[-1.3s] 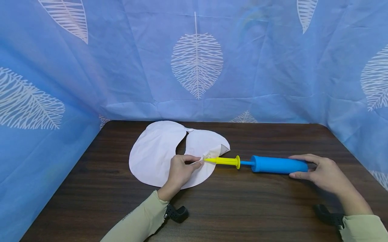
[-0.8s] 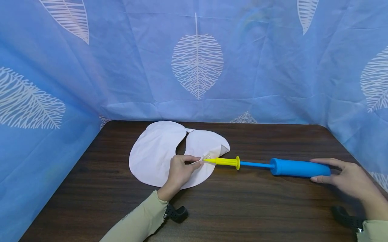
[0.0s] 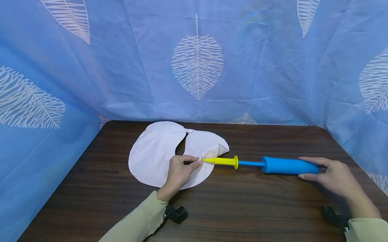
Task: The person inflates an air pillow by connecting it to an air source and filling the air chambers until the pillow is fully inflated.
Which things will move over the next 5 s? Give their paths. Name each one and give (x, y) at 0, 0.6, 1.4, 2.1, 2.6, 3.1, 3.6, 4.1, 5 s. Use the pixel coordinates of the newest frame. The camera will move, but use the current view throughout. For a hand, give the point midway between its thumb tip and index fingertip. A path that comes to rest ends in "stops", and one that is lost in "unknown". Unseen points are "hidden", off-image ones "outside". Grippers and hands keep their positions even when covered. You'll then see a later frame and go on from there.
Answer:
blue hand pump with yellow nozzle: (280, 166) (265, 164) (255, 165) (258, 167) (275, 167) (281, 167) (274, 166) (259, 166) (273, 166)
right hand: (305, 165) (287, 164) (276, 166) (280, 167) (299, 166) (307, 166) (298, 165) (282, 165) (297, 165)

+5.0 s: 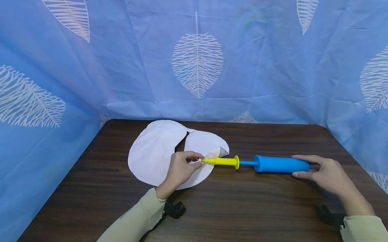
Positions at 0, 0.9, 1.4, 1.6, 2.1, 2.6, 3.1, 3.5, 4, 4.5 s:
blue hand pump with yellow nozzle: (273, 165) (291, 165) (275, 163) (267, 163) (256, 163) (272, 164) (293, 167) (292, 167) (274, 165) (256, 163)
right hand: (297, 164) (320, 165) (299, 162) (290, 163) (279, 164) (297, 164) (324, 167) (321, 166) (299, 164) (279, 164)

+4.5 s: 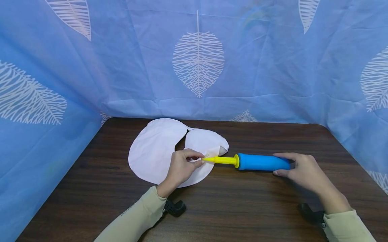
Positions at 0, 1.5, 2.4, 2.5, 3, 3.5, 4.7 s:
blue hand pump with yellow nozzle: (256, 162) (289, 165) (276, 163) (272, 162) (256, 162) (256, 162) (294, 167)
right hand: (279, 163) (319, 165) (303, 163) (298, 163) (278, 163) (279, 164) (325, 166)

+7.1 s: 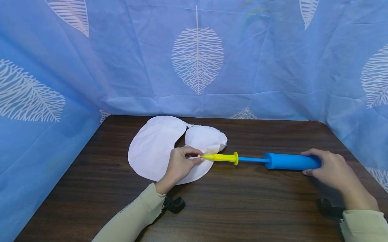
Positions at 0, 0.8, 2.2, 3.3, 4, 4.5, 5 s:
blue hand pump with yellow nozzle: (283, 161) (288, 162) (272, 160) (255, 158) (275, 158) (279, 159) (283, 159)
right hand: (308, 162) (313, 163) (294, 161) (276, 158) (297, 159) (303, 159) (307, 159)

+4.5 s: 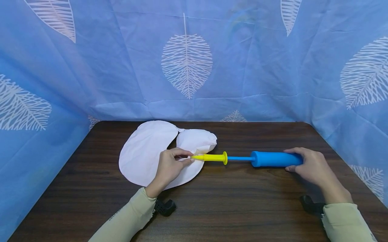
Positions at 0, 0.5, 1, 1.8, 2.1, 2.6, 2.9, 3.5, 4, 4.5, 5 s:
blue hand pump with yellow nozzle: (269, 159) (272, 160) (272, 159) (268, 158) (260, 158) (247, 158) (244, 158) (246, 158) (265, 158) (254, 157) (244, 158)
right hand: (290, 159) (294, 159) (294, 159) (289, 158) (279, 158) (266, 158) (261, 158) (265, 158) (285, 158) (272, 157) (260, 157)

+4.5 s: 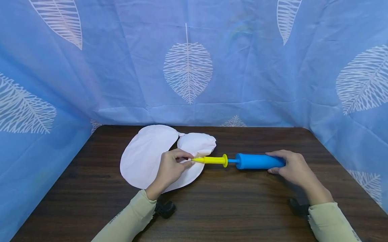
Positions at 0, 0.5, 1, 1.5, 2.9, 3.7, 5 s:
blue hand pump with yellow nozzle: (253, 161) (243, 161) (244, 161) (257, 162) (260, 161) (244, 162) (271, 163)
right hand: (272, 161) (260, 161) (261, 162) (277, 162) (279, 161) (261, 161) (293, 162)

